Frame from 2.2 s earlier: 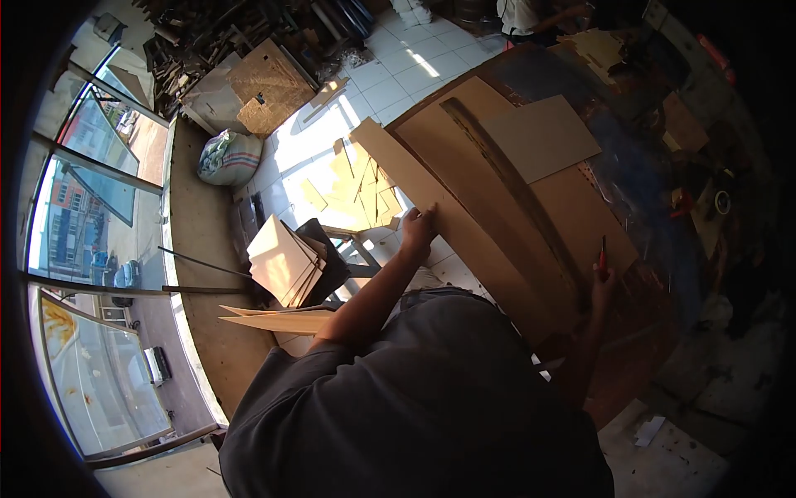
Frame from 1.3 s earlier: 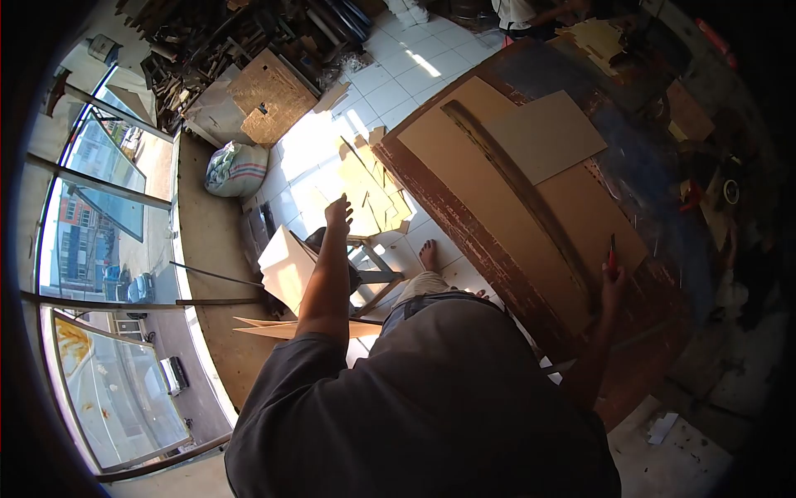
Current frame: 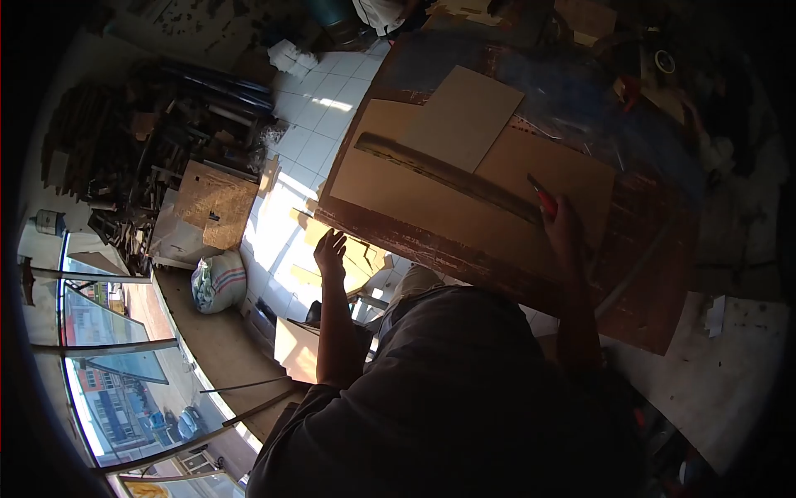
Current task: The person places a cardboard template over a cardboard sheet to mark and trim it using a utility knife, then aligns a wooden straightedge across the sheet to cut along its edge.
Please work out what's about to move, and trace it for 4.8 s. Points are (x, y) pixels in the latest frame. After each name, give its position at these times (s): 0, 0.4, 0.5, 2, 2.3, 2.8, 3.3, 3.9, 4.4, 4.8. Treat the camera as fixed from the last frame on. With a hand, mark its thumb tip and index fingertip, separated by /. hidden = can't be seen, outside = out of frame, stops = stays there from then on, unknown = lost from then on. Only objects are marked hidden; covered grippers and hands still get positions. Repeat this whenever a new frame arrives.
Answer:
grey-brown rectangular cardboard template: (463, 117) (463, 117) (463, 117) (460, 126) (461, 125) (462, 127) (428, 148) (403, 164) stops
long wooden straightedge: (458, 178) (458, 178) (458, 181) (510, 182) (551, 195) (553, 183) stops
red utility knife: (546, 202) (481, 196) (473, 196) (533, 186) (568, 198) (566, 191) (573, 196) (563, 200) stops
left hand: (329, 231)/(333, 228) (335, 179)/(340, 176) (339, 177)/(344, 173) (400, 151)/(385, 137) (420, 163)/(393, 139) (426, 152)/(395, 137) (374, 175)/(369, 171) (345, 201)/(339, 185) (336, 199)/(333, 181) (332, 196)/(332, 185)
right hand: (542, 206)/(556, 201) (471, 199)/(488, 194) (463, 199)/(480, 195) (510, 190)/(531, 197) (548, 196)/(563, 206) (549, 189)/(564, 198) (566, 193)/(586, 198) (428, 179)/(439, 176) (427, 178)/(439, 173) (426, 181)/(436, 171)

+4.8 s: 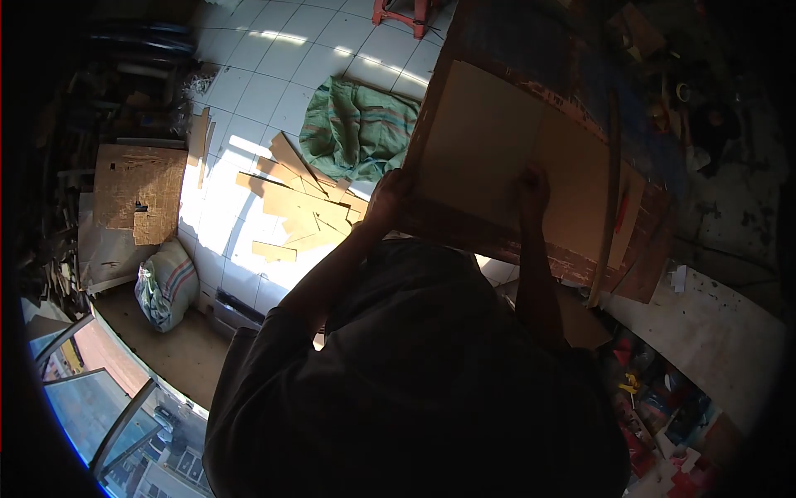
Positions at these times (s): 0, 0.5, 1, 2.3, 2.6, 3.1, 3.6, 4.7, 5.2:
left hand: (413, 196)/(413, 180) (410, 198)/(412, 188) (420, 166)/(417, 147) (446, 117)/(440, 90) (446, 119)/(441, 90) (446, 120)/(440, 91) (446, 120)/(441, 91) (446, 123)/(443, 94) (423, 157)/(422, 134)
right hand: (517, 176)/(528, 166) (516, 179)/(527, 166) (514, 175)/(531, 162) (517, 137)/(535, 123) (516, 137)/(535, 122) (492, 196)/(509, 160) unknown

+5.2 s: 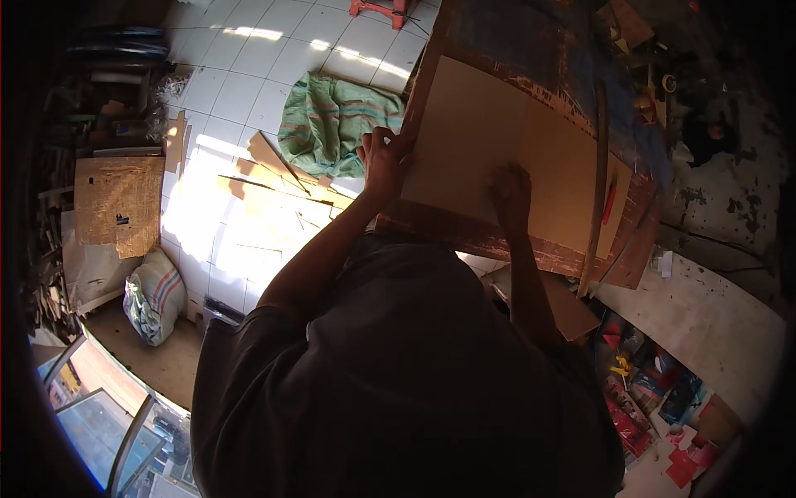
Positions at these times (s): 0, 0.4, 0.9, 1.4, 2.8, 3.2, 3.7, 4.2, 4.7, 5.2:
grey-brown rectangular cardboard template: (465, 137) (468, 137) (466, 140) (466, 137) (470, 153) (468, 153) (471, 153) (468, 156) (466, 160) (463, 152)
left hand: (412, 159)/(410, 135) (397, 192)/(392, 190) (400, 189)/(395, 186) (399, 189)/(395, 186) (400, 190)/(394, 177) (401, 192)/(394, 180) (404, 190)/(397, 183) (403, 193)/(396, 185) (401, 198)/(396, 191) (414, 185)/(409, 170)
right hand: (484, 186)/(496, 168) (489, 174)/(515, 165) (485, 174)/(515, 163) (485, 174)/(514, 165) (434, 61)/(447, 53) (436, 60)/(447, 55) stops

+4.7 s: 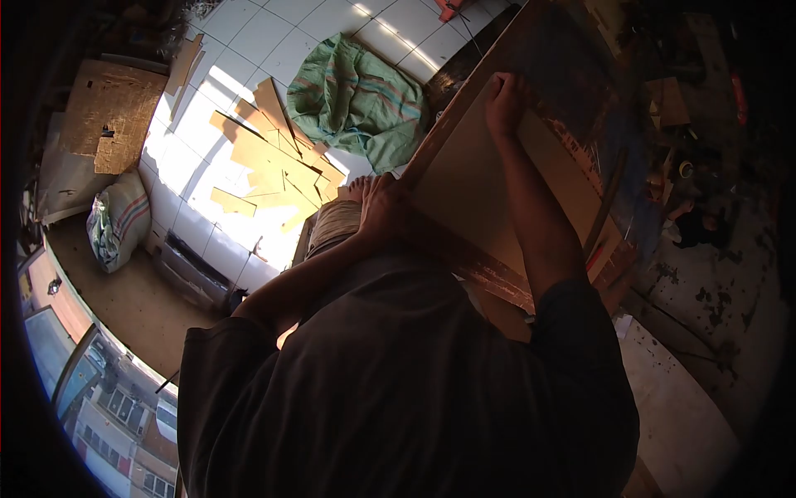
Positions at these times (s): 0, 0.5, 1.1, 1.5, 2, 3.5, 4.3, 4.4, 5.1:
grey-brown rectangular cardboard template: (480, 183) (481, 175) (494, 161) (487, 166) stops
long wooden straightedge: (603, 214) (603, 214) (603, 214) (603, 214) (603, 214) (603, 214) (603, 214) (603, 214) (603, 251)
red utility knife: (595, 256) (595, 256) (595, 256) (595, 256) (595, 256) (607, 275) (552, 181) (551, 168) (580, 273)
left hand: (407, 202)/(404, 194) (425, 195)/(425, 178) (503, 190)/(517, 164) (503, 190)/(519, 166) (504, 190)/(525, 166) (485, 224)/(525, 166) unknown
right hand: (494, 78)/(500, 75) (494, 78)/(500, 76) (500, 80)/(506, 79) (540, 141)/(553, 127) (473, 235)/(502, 219) (596, 275)/(602, 279) (546, 186)/(545, 185) (547, 170)/(545, 175) (576, 265)/(578, 272)

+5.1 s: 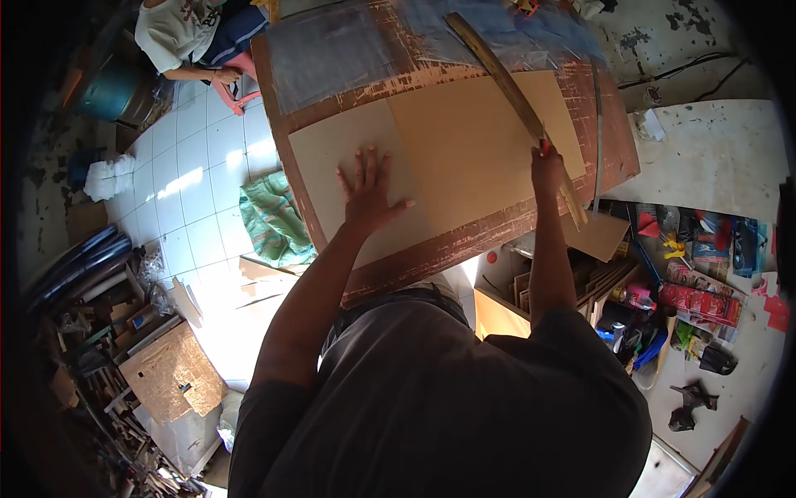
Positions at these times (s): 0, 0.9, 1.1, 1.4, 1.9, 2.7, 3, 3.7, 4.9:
long wooden straightedge: (527, 115) (532, 131) (518, 158) (456, 210) (419, 220) (415, 216) (413, 215) (414, 212) (416, 218)
red utility knife: (544, 148) (567, 178) (551, 211) (494, 281) (457, 283) stops
left hand: (410, 205)/(386, 154) (394, 169)/(389, 152) (392, 163)/(390, 155) (391, 160)/(389, 149) (406, 170)/(418, 155) stops
right hand: (533, 147)/(544, 148) (558, 178)/(568, 179) (543, 207)/(548, 214) (482, 274)/(487, 290) (447, 279)/(453, 285) stops

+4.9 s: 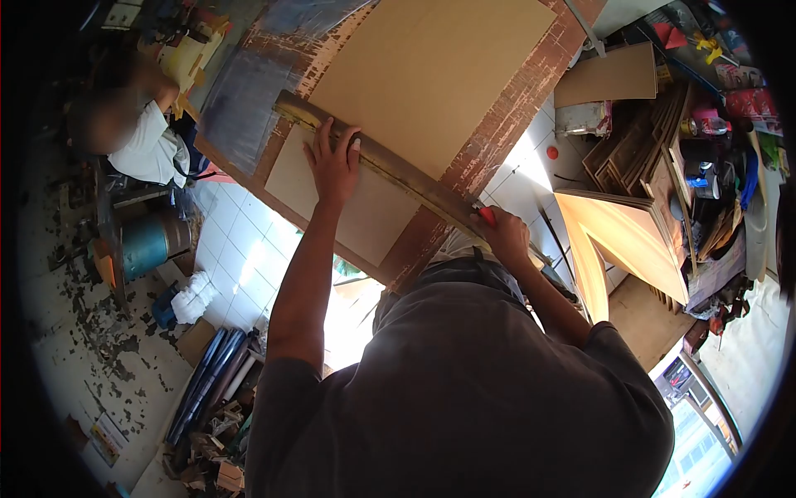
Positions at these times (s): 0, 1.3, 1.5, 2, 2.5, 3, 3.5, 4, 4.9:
long wooden straightedge: (407, 178) (408, 178) (408, 177) (394, 170) stops
red utility knife: (486, 214) (485, 214) (484, 205) (438, 171) (441, 171) (442, 171) (443, 170) (447, 181) (339, 102)
right hand: (473, 218)/(486, 218) (474, 218)/(487, 213) (472, 207)/(486, 200) (428, 180)/(439, 170) (430, 179)/(438, 173) (429, 179)/(438, 173) (431, 181)/(442, 174) (433, 191)/(444, 178) (334, 109)/(351, 104)

